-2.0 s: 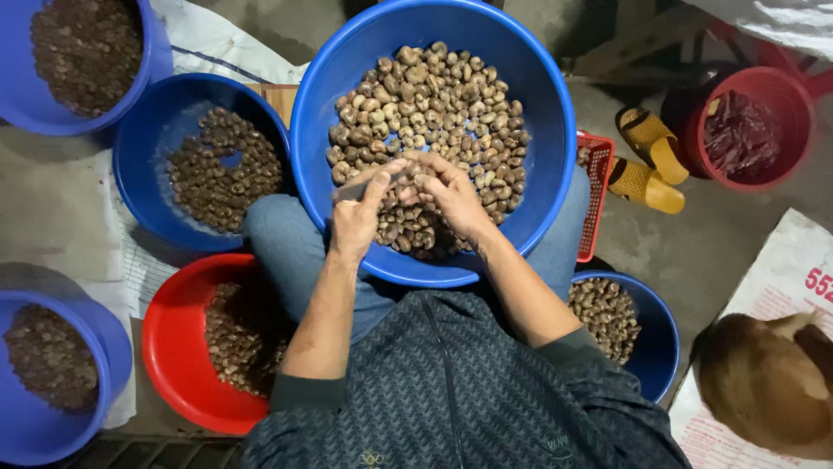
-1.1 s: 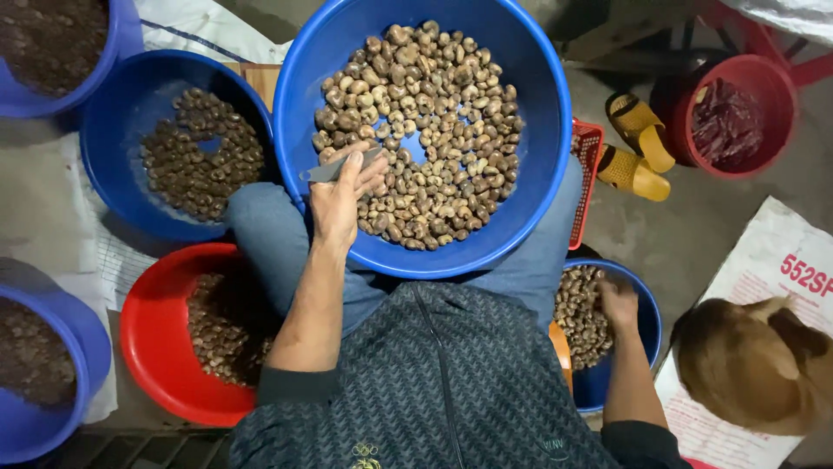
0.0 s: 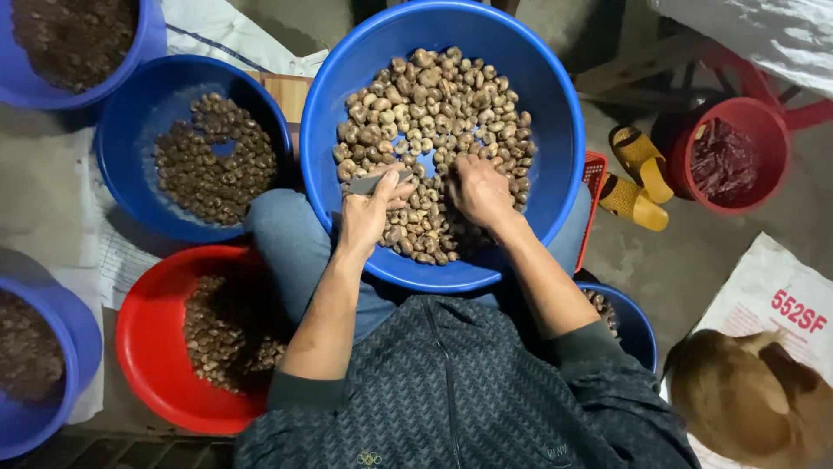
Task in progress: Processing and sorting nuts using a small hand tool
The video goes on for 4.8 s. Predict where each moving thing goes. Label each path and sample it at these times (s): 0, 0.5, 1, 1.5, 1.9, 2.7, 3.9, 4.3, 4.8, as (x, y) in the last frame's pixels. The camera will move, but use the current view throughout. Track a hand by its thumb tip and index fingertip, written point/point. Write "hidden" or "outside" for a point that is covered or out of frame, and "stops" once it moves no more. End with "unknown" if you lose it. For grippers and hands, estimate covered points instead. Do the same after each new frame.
left hand: (394, 175)/(402, 167) (409, 182)/(420, 173) (405, 181)/(414, 173) (400, 174)/(412, 168) (399, 178)/(410, 171) (404, 177)/(413, 176) (402, 177)/(412, 174) (405, 179)/(418, 176) (401, 177)/(411, 176)
right hand: (452, 183)/(462, 172) (430, 185)/(424, 162) (425, 190)/(424, 166) (426, 185)/(423, 160) (424, 189)/(422, 159) (420, 192)/(421, 163) (417, 196)/(422, 180) (432, 183)/(424, 165) (418, 197)/(421, 170)

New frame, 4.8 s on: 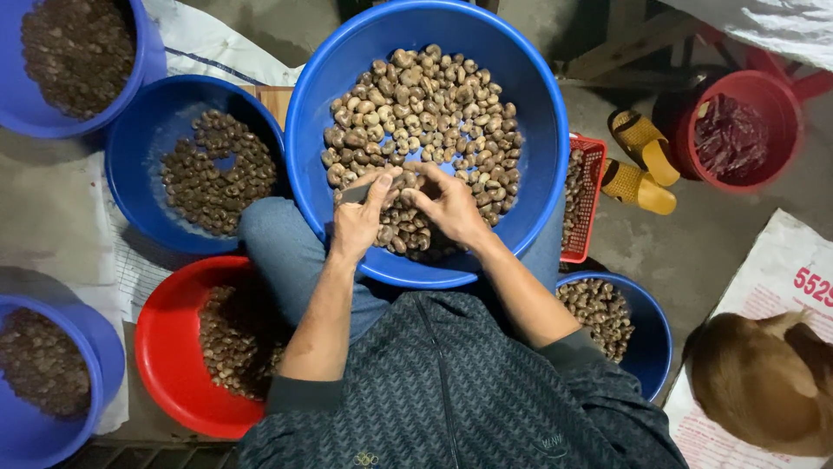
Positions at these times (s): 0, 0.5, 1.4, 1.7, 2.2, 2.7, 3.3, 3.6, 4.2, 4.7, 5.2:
small grey blade: (366, 191) (365, 188) (368, 186) (362, 184) (356, 179) (329, 183) (344, 181) (352, 181) (361, 181) (353, 183) (353, 183)
brown nut: (407, 182) (409, 173) (468, 171) hidden hidden hidden hidden hidden hidden hidden hidden
left hand: (386, 178)/(397, 176) (380, 174)/(396, 172) (383, 173)/(398, 167) (376, 171)/(391, 167) (368, 164)/(384, 158) (339, 171)/(338, 152) (359, 171)/(362, 153) (369, 174)/(373, 162) (379, 163)/(380, 161) (369, 171)/(375, 159) (373, 172)/(379, 161)
right hand: (406, 197)/(408, 170) (411, 179)/(407, 164) (469, 180)/(471, 159) (590, 231)/(601, 229) (618, 272)/(633, 267) (392, 148)/(378, 118) (406, 169)/(393, 158) (411, 165)/(405, 160) (398, 166)/(388, 161) (397, 169)/(389, 158) (394, 175)/(387, 157)

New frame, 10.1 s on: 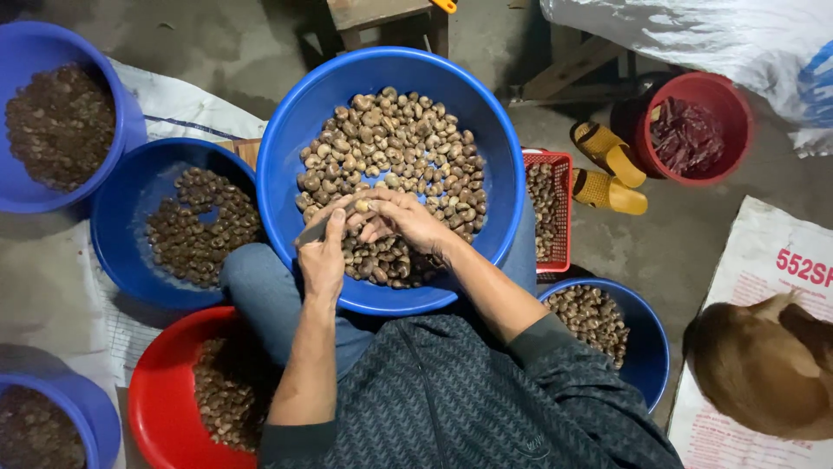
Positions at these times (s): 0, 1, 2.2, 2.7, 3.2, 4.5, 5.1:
right hand: (373, 203)/(356, 197) (374, 203)/(358, 193) (577, 271)/(579, 276) (571, 226)/(574, 214) (407, 201)/(403, 196) (372, 210)/(367, 197) (375, 215)/(367, 199)

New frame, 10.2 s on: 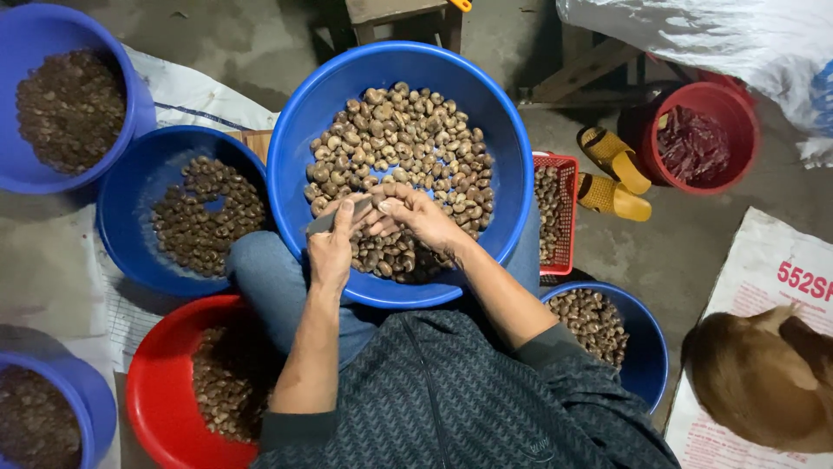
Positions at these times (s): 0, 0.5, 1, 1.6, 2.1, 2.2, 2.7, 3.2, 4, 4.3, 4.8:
right hand: (384, 205)/(373, 190) (390, 207)/(382, 198) (567, 273)/(580, 277) (562, 217)/(569, 202) (392, 216)/(378, 209) (390, 214)/(382, 207) (377, 200)/(371, 193) (377, 215)/(370, 198) stops

